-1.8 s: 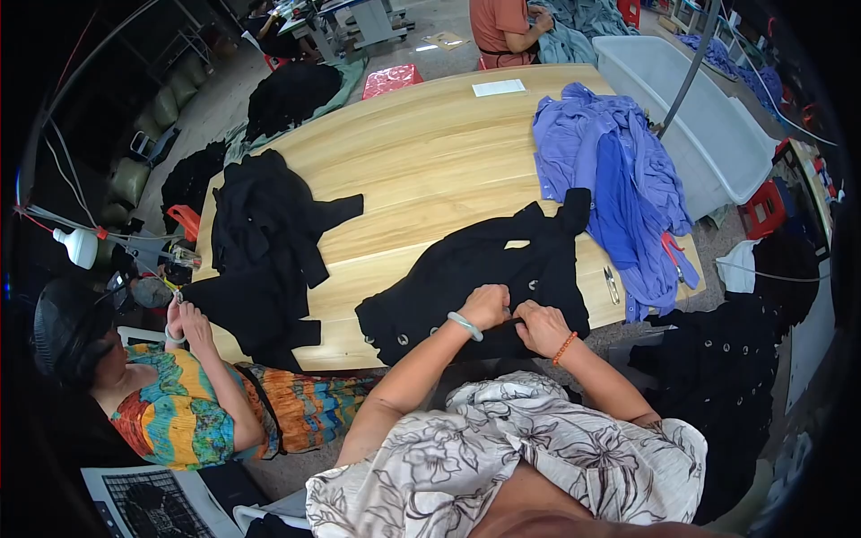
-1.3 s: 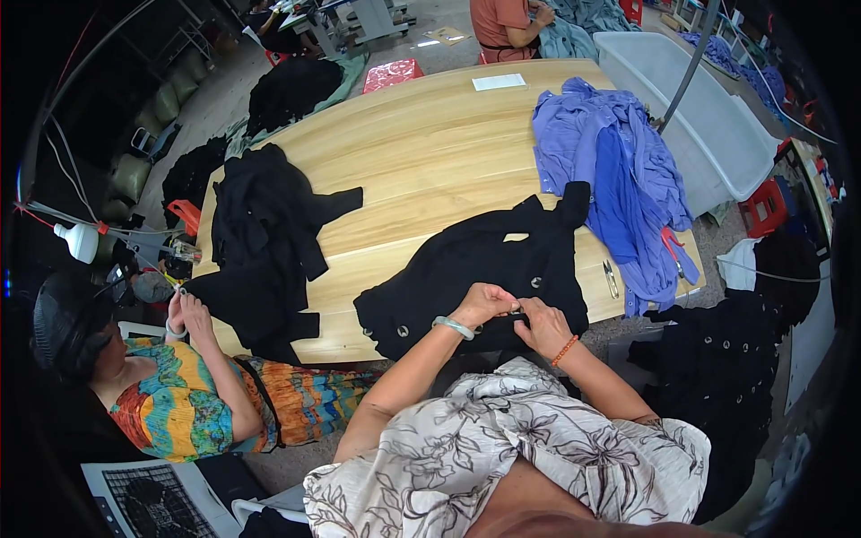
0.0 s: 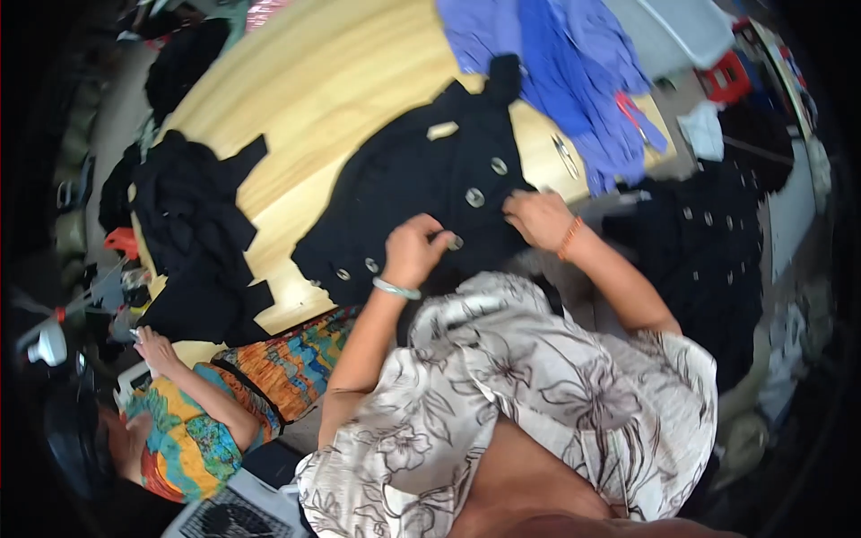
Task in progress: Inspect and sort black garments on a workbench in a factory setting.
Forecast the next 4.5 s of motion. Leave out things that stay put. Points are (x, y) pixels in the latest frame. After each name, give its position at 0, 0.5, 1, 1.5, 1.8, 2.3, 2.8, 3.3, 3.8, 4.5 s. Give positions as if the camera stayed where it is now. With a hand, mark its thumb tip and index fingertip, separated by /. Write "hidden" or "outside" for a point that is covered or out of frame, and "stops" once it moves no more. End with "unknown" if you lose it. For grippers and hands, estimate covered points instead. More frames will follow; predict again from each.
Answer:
left hand: (448, 235)/(439, 230) (483, 203)/(481, 198) (489, 195)/(487, 196) (487, 219)/(487, 203) (482, 214)/(486, 204) (483, 219)/(486, 213) (498, 195)/(500, 184) (520, 195)/(518, 196) (530, 207)/(527, 198) (508, 214)/(514, 208)
right hand: (509, 221)/(513, 216) (506, 216)/(502, 209) (502, 210)/(498, 188) (501, 218)/(496, 202) (505, 216)/(496, 204) (510, 222)/(502, 214) (528, 217)/(531, 208) (533, 216)/(532, 208) (535, 215)/(532, 192) (542, 217)/(531, 210)

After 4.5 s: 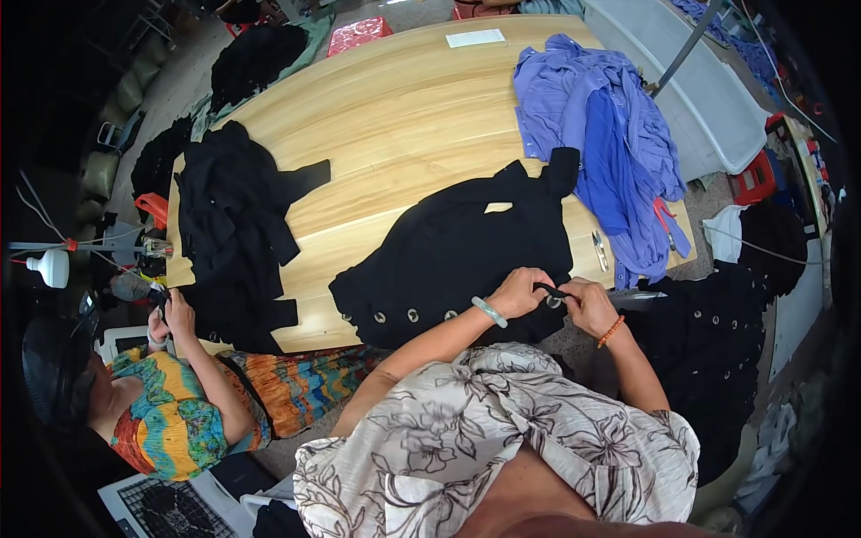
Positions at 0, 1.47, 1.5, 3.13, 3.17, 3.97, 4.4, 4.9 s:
black knit garment with large buttons: (478, 266) (498, 282) (509, 280) (477, 284) (470, 283) (446, 289) (437, 284) (435, 257)
left hand: (541, 292)/(546, 287) (424, 267)/(446, 247) (434, 270)/(460, 251) (385, 292)/(377, 267) (379, 300)/(369, 274) (355, 282)/(349, 266) (347, 281)/(339, 271) (348, 254)/(337, 256)
right hand: (570, 299)/(562, 292) (520, 295)/(521, 257) (516, 300)/(527, 252) (560, 288)/(570, 258) (546, 290)/(555, 256) (516, 293)/(514, 288) (511, 250)/(515, 240) (523, 91)/(528, 84)

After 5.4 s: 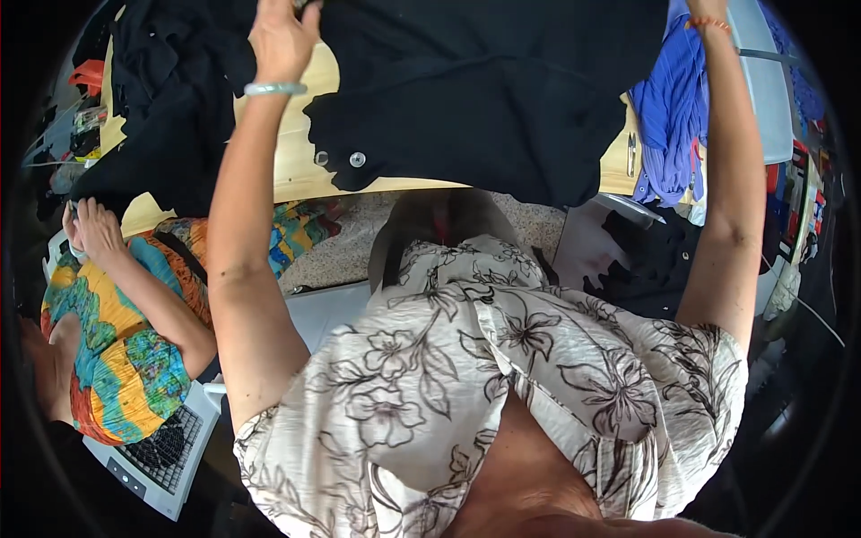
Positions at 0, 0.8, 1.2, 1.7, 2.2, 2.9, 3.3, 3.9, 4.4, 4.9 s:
black knit garment with large buttons: (484, 87) (485, 117) (492, 165) (517, 102) (492, 98) (533, 118) (522, 158) (488, 166) (495, 156) (505, 155)
left hand: (334, 3)/outside (329, 160)/(330, 148) (323, 225)/(334, 211) (333, 48)/(334, 41) (376, 40)/(373, 34) (349, 125)/(346, 115) (394, 217)/(392, 209) (415, 218)/(414, 213) (407, 199)/(417, 188) (407, 173)/(407, 173)

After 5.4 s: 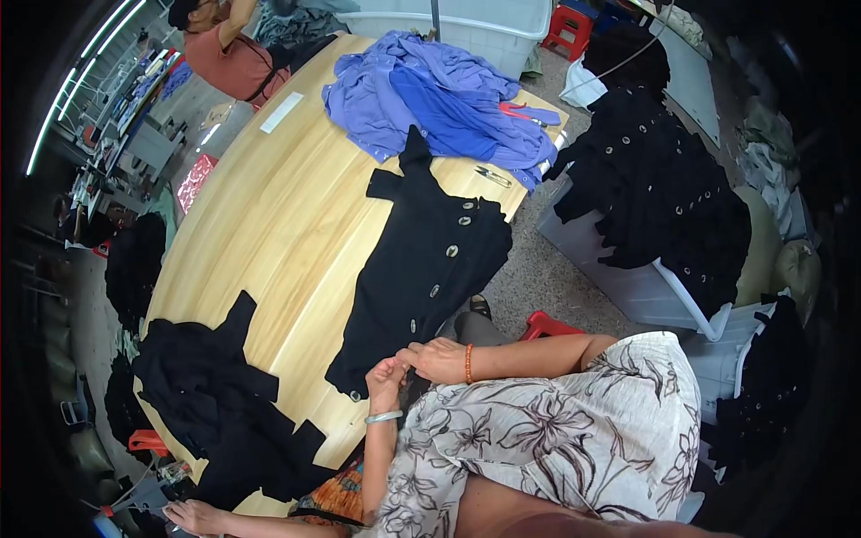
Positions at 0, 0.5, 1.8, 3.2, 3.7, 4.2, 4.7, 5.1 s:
black knit garment with large buttons: (430, 282) (430, 284) (431, 301) (430, 291) (432, 297) (430, 285) (434, 276) (436, 276)
left hand: (406, 363)/(406, 360) (404, 367)/(405, 360) (404, 360)/(400, 350) (428, 342)/(427, 332) (420, 340)/(419, 336) (435, 302)/(435, 287) (430, 294)/(429, 292) (436, 309)/(433, 295)
right hand: (422, 370)/(408, 358) (425, 371)/(417, 358) (449, 344)/(450, 341) (445, 339)/(435, 329) (443, 334)/(437, 328) (454, 311)/(449, 305) (449, 307)/(446, 302) (446, 312)/(449, 302)

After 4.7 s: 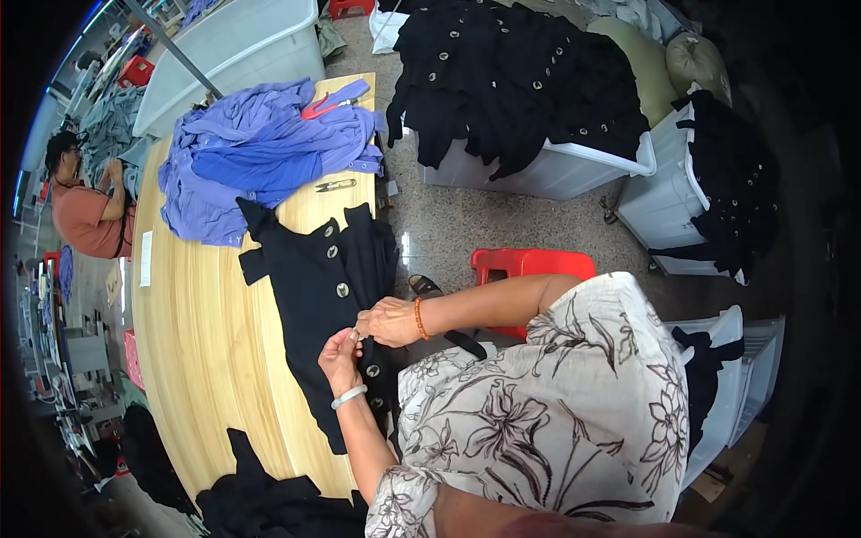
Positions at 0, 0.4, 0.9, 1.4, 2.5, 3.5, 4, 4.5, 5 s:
left hand: (353, 332)/(351, 330) (366, 342)/(356, 331) (362, 348)/(360, 335) (361, 344)/(363, 338) (357, 299)/(358, 300) (358, 312)/(352, 307) (355, 312)/(353, 309) (352, 303)/(345, 295) (351, 265)/(347, 263)
right hand: (373, 335)/(368, 332) (375, 340)/(371, 329) (377, 332)/(366, 329) (365, 329)/(362, 326) (378, 299)/(374, 299) (369, 301)/(361, 298) (364, 294)/(360, 300) (386, 262)/(383, 260) (373, 261)/(367, 256)

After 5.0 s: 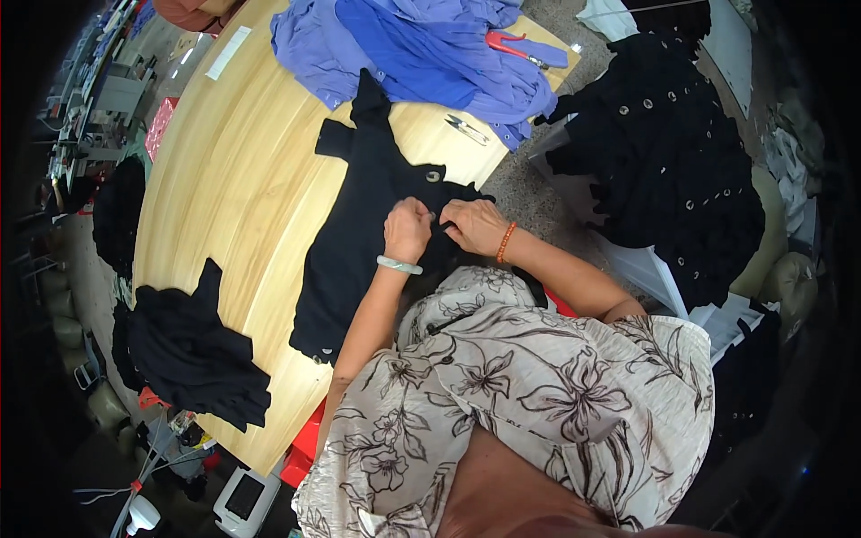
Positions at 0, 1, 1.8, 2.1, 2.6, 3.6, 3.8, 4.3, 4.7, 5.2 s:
black knit garment with large buttons: (404, 249) (397, 251) (399, 253) (393, 246) (383, 242) (390, 250) (389, 252) (380, 259) (376, 264) (623, 204)
left hand: (427, 212)/(424, 207) (418, 227)/(423, 220) (439, 195)/(434, 188) (445, 194)/(440, 194) (450, 187)/(450, 185) (453, 193)/(453, 187) (435, 206)/(417, 194) (366, 324)/(361, 336) (457, 330)/(445, 320) (384, 277)/(350, 247)
right hand: (449, 230)/(447, 222) (444, 219)/(436, 221) (466, 200)/(470, 196) (461, 204)/(460, 196) (459, 198)/(460, 184) (477, 182)/(464, 183) (465, 165)/(463, 169) (421, 164)/(415, 155) (392, 215)/(356, 193) (747, 193)/(763, 187)

